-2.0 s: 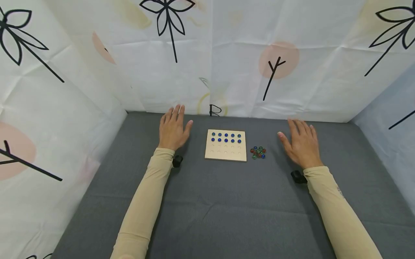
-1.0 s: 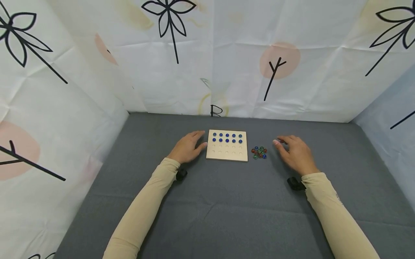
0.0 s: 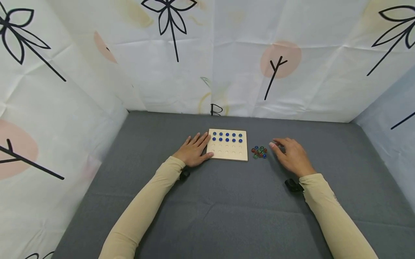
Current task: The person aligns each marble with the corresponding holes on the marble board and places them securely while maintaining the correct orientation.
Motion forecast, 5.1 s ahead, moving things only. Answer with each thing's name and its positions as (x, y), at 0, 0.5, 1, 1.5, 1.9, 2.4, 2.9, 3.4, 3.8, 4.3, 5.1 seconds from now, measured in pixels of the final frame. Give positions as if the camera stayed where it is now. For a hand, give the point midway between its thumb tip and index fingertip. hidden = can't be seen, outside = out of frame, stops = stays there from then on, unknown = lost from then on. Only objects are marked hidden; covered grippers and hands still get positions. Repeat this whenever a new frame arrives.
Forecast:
blue glass marble: (265, 156) (265, 156) (265, 156) (265, 156) (265, 156) (265, 156) (264, 156) (264, 155) (262, 155) (250, 150) (232, 145)
right hand: (272, 143) (270, 146) (270, 152) (269, 158) (268, 159) (266, 158) (264, 157) (264, 158) (263, 157) (250, 152) (230, 146)

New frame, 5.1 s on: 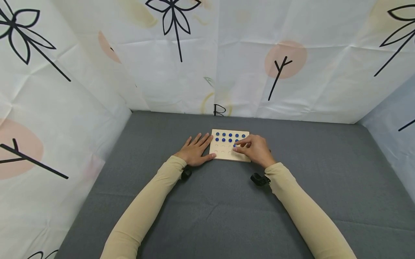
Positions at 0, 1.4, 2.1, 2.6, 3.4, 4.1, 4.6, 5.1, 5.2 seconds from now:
blue glass marble: (235, 146) (219, 144) stops
right hand: (234, 147) (217, 144) (215, 144) (215, 144) (223, 145) (244, 146) (257, 149) (269, 149) (271, 149)

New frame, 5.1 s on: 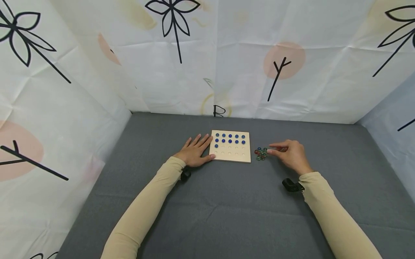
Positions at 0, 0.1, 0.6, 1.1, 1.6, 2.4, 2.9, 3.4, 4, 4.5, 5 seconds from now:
red glass marble: (268, 153) (268, 153) (268, 153) (269, 151) (268, 151) (260, 147) (247, 146) (235, 145) (229, 145) (224, 145) (223, 146)
right hand: (269, 149) (271, 149) (271, 152) (269, 153) (269, 153) (261, 149) (247, 148) (234, 147) (227, 146) (223, 146) (222, 146)

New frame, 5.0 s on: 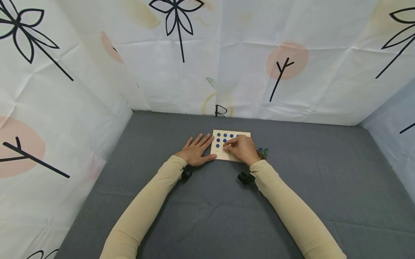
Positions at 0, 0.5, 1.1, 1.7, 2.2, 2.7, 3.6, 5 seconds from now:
right hand: (223, 146) (222, 146) (223, 146) (229, 146) (236, 148) (246, 148) (260, 148) (269, 150)

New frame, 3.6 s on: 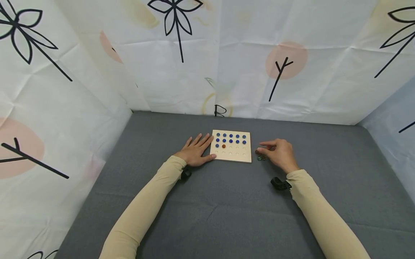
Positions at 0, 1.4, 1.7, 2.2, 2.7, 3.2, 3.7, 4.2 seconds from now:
green glass marble: (266, 149) (266, 149) (266, 149) (266, 149) (266, 148) (264, 145) (256, 144) (249, 145)
right hand: (260, 147) (269, 150) (267, 150) (267, 150) (266, 149) (265, 146) (255, 146) (249, 146)

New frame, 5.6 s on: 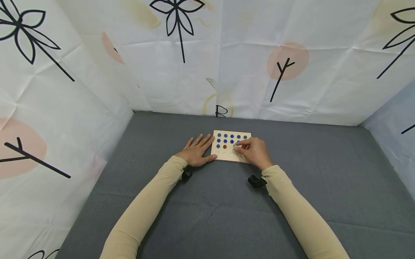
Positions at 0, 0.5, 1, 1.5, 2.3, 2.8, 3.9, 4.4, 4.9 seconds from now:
right hand: (234, 147) (231, 148) (231, 147) (231, 147) (234, 147) (240, 148) (253, 151) (260, 153) (263, 156)

